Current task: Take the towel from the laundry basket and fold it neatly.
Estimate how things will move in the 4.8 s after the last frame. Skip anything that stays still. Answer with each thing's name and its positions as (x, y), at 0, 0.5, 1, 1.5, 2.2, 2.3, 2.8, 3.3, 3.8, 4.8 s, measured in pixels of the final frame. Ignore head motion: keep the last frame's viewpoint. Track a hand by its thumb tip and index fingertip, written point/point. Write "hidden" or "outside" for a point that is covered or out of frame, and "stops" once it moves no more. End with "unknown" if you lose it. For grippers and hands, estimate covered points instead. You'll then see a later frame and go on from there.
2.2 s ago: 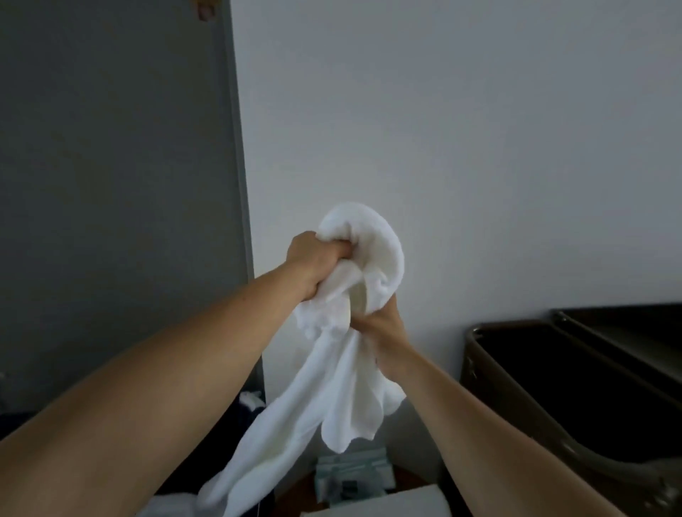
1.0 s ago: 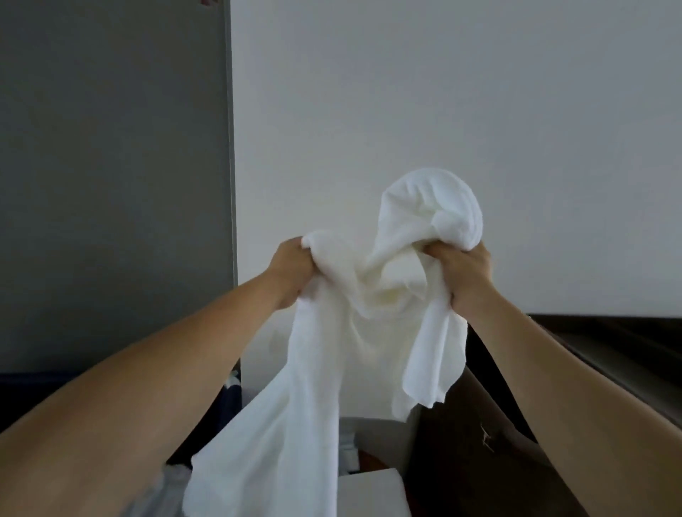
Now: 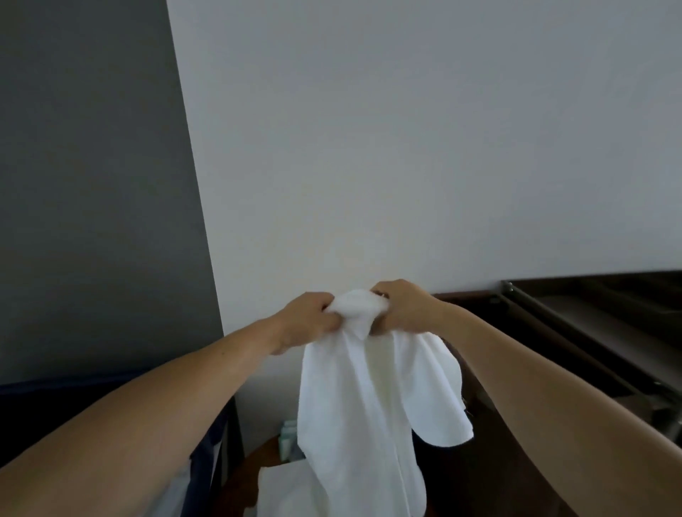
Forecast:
white towel: (368, 400) (360, 418) (343, 403) (368, 393) (329, 374) (318, 365) (360, 399) (314, 356) (350, 356) (361, 386)
left hand: (340, 319)/(340, 321) (372, 353)/(377, 320) (351, 313)/(350, 296) (360, 275)/(353, 286) (292, 194)/(295, 205) (263, 165)/(267, 176) (357, 294)/(360, 300) (274, 189)/(263, 210) (337, 209)/(329, 227) (343, 283)/(351, 288)
right hand: (373, 332)/(371, 311) (394, 300)/(377, 297) (378, 271)/(371, 291) (358, 254)/(365, 270) (361, 304)/(370, 313) (366, 344)/(372, 350) (348, 280)/(362, 285) (387, 305)/(391, 322) (348, 260)/(351, 266) (347, 263)/(347, 279)

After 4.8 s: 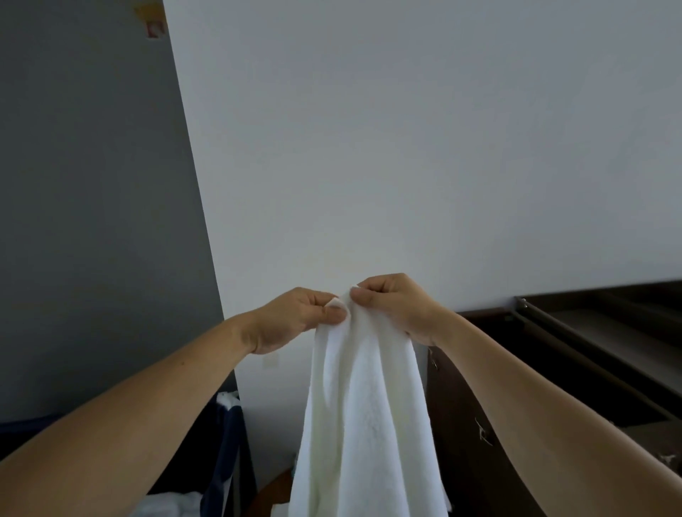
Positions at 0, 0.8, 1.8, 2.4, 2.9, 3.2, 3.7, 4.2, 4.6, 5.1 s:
white towel: (368, 421) (378, 429) (350, 407) (348, 448) (353, 450) (353, 447) (356, 344) (370, 291) (366, 288) (379, 299)
left hand: (345, 313)/(355, 317) (353, 337)/(348, 347) (326, 307)/(329, 324) (341, 319)/(342, 351) (340, 321)/(345, 339) (338, 317)/(356, 354) (354, 245)/(346, 214) (346, 199)/(350, 213) (328, 266)/(307, 293) (310, 302)/(307, 310)
right hand: (349, 293)/(350, 308) (345, 319)/(352, 319) (394, 312)/(419, 321) (347, 315)/(356, 341) (336, 339)/(358, 342) (359, 333)/(362, 343) (365, 184)/(363, 202) (340, 111)/(344, 122) (377, 85)/(384, 100) (399, 67)/(403, 85)

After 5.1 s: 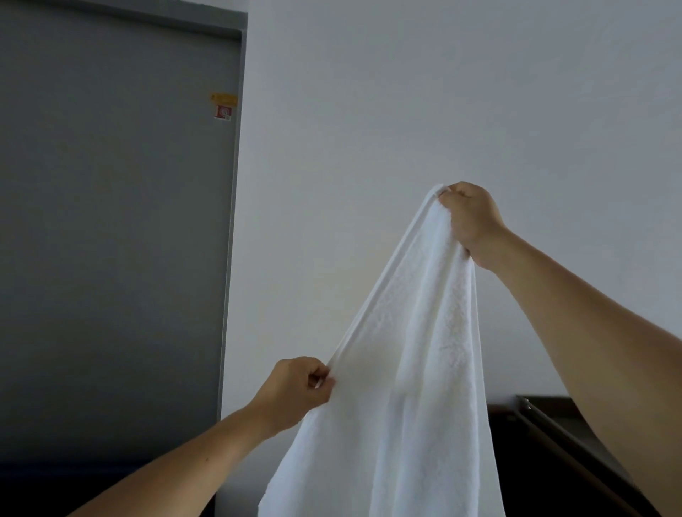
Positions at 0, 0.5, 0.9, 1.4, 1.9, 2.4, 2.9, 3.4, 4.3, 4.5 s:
white towel: (405, 389) (405, 405) (375, 436) (389, 460) (397, 423) (415, 423) (417, 430) (414, 429) (380, 475) (381, 498)
left hand: (332, 380)/(327, 388) (307, 381)/(313, 385) (372, 329)/(365, 352) (395, 351)/(397, 370) (349, 417)/(332, 432) (299, 423)/(303, 393) (264, 435)/(268, 433) (260, 424)/(271, 435) (283, 355)/(282, 355) (283, 356)/(275, 355)
right hand: (443, 189)/(445, 203) (460, 225)/(478, 234) (426, 280)/(421, 296) (415, 319)/(411, 333) (437, 266)/(436, 276) (486, 256)/(483, 261) (484, 260)/(484, 264) (486, 264)/(484, 269) (488, 320)/(492, 322) (502, 356)/(497, 364)

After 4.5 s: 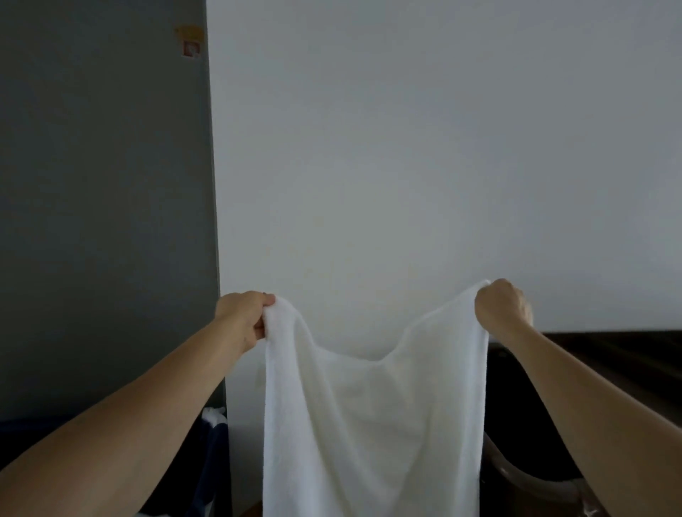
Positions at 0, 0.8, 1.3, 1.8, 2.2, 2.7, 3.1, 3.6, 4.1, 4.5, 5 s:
white towel: (375, 426) (373, 456) (378, 444) (401, 291) (368, 321) (360, 342) (353, 353) (342, 358) (329, 364) (358, 361) (350, 368)
left hand: (275, 304)/(268, 305) (357, 336)/(354, 339) (383, 325)/(364, 335) (373, 145)/(385, 140) (359, 155)/(371, 154) (327, 180)/(337, 175) (307, 197)/(319, 193) (280, 214)/(288, 213) (268, 214)/(273, 211) (274, 230)/(282, 229) (237, 249)/(243, 243)
right hand: (494, 294)/(489, 302) (373, 327)/(378, 352) (391, 312)/(371, 334) (417, 235)/(413, 213) (402, 295)/(418, 235) (393, 364)/(386, 359) (433, 364)/(436, 358) (434, 330)/(465, 336) (438, 349)/(460, 349) (471, 290)/(498, 303) (439, 245)/(454, 242)

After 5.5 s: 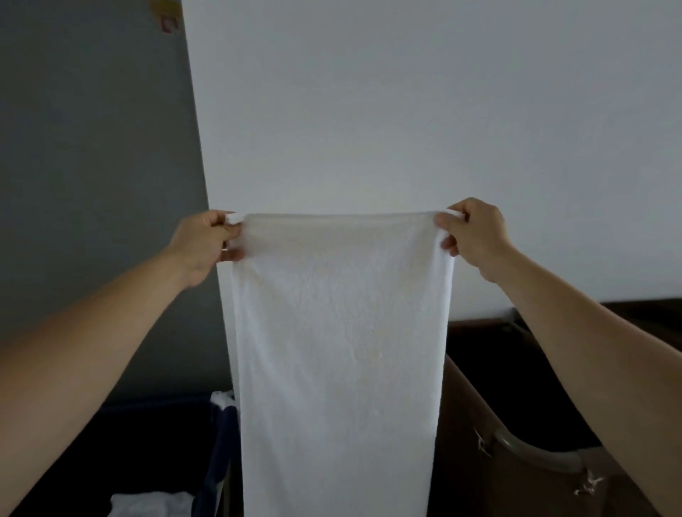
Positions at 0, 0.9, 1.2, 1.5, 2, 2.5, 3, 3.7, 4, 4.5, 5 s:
white towel: (339, 368) (359, 405) outside outside outside outside outside outside outside outside outside
left hand: (239, 228)/(241, 223) (216, 314)/(226, 302) (166, 506)/(186, 487) outside (259, 498)/(260, 493) (277, 488)/(274, 489) outside outside outside outside outside
right hand: (438, 219)/(442, 221) (472, 289)/(480, 292) (496, 427)/(505, 432) outside (411, 471)/(415, 474) (399, 481)/(405, 489) (401, 501)/(417, 497) outside outside (405, 514)/(406, 496) outside

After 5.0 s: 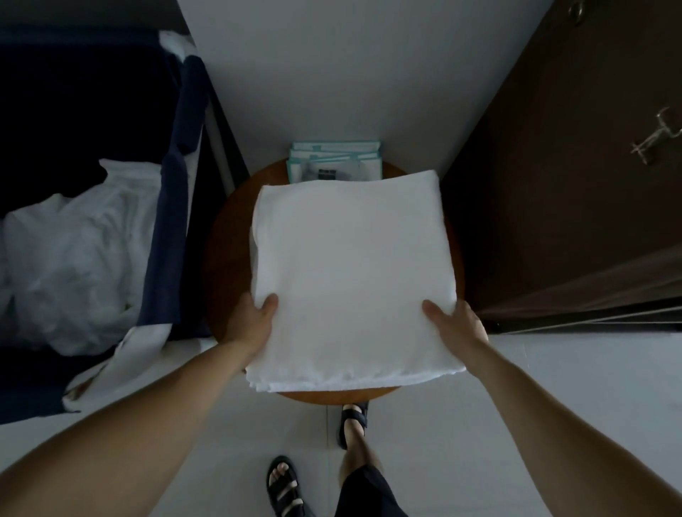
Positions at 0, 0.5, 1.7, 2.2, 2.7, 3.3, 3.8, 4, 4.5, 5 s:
white towel: (83, 264) (83, 264) (83, 264) (83, 264) (83, 264) (83, 264) (116, 250) (96, 248) outside outside
left hand: (273, 292)/(263, 300) (269, 288)/(261, 293) (334, 323)/(319, 281) (326, 324)/(312, 283) (183, 176)/(152, 133) (1, 229)/outside (27, 258)/(10, 242) (34, 261)/(14, 230) (7, 174)/outside outside
right hand: (425, 299)/(446, 303) (434, 295)/(448, 304) (379, 310)/(393, 273) (373, 313)/(389, 275) (242, 178)/(254, 139) (59, 236)/(78, 194) (99, 260)/(91, 244) (69, 267)/(80, 263) outside unknown

